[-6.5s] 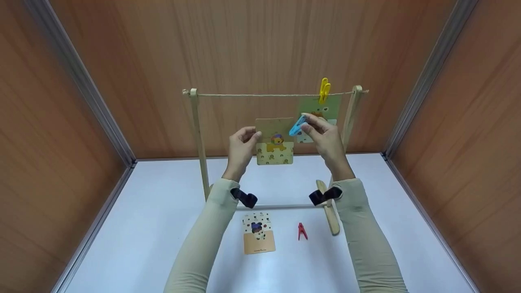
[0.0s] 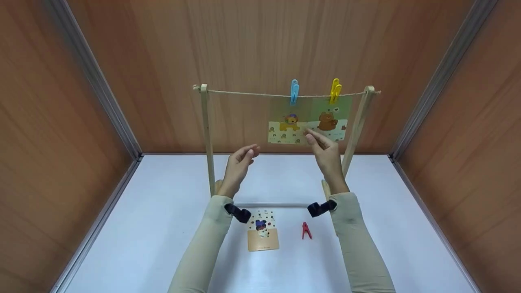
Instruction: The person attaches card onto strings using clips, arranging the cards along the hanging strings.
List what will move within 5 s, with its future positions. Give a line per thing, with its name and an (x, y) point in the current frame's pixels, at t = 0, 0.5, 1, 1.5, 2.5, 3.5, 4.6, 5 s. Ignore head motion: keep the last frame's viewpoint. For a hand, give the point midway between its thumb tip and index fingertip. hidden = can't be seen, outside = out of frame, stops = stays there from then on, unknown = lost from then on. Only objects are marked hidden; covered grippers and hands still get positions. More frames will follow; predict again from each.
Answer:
left hand: (251, 148) (244, 171) (241, 191) (242, 203) (245, 215) (246, 218) stops
right hand: (304, 133) (306, 160) (305, 184) (305, 201) (304, 222) (299, 228) stops

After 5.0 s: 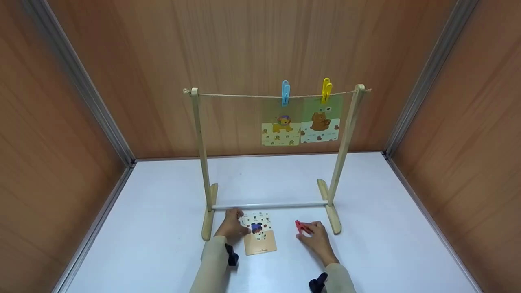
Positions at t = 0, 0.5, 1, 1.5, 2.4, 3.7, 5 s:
spotted white and tan card: (259, 233) (258, 233) (256, 232) (254, 232) (251, 227) (235, 196) (234, 161)
red clothespin: (300, 226) (301, 226) (300, 227) (299, 223) (300, 222) (291, 216) (273, 180)
left hand: (242, 224) (241, 224) (241, 223) (240, 224) (237, 220) (218, 190) (215, 155)
right hand: (295, 230) (296, 230) (297, 231) (297, 226) (300, 224) (289, 210) (270, 174)

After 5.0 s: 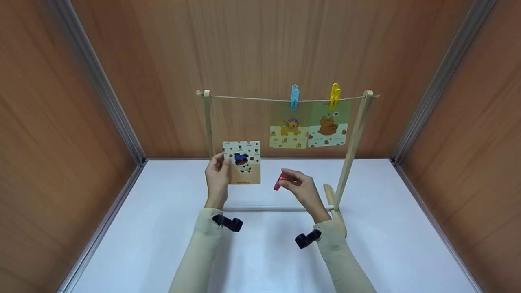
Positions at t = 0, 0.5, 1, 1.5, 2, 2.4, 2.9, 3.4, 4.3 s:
spotted white and tan card: (242, 162) (243, 152) (245, 141) (244, 133) (246, 128) stops
red clothespin: (279, 181) (278, 165) (274, 143) (271, 123) (266, 108) (261, 100) (259, 95) (254, 94) (250, 98)
left hand: (224, 155) (225, 144) (226, 135) (225, 126) (227, 121) (226, 118) stops
right hand: (276, 176) (277, 159) (274, 138) (272, 119) (267, 103) (261, 96) (259, 89) (256, 87) (249, 89)

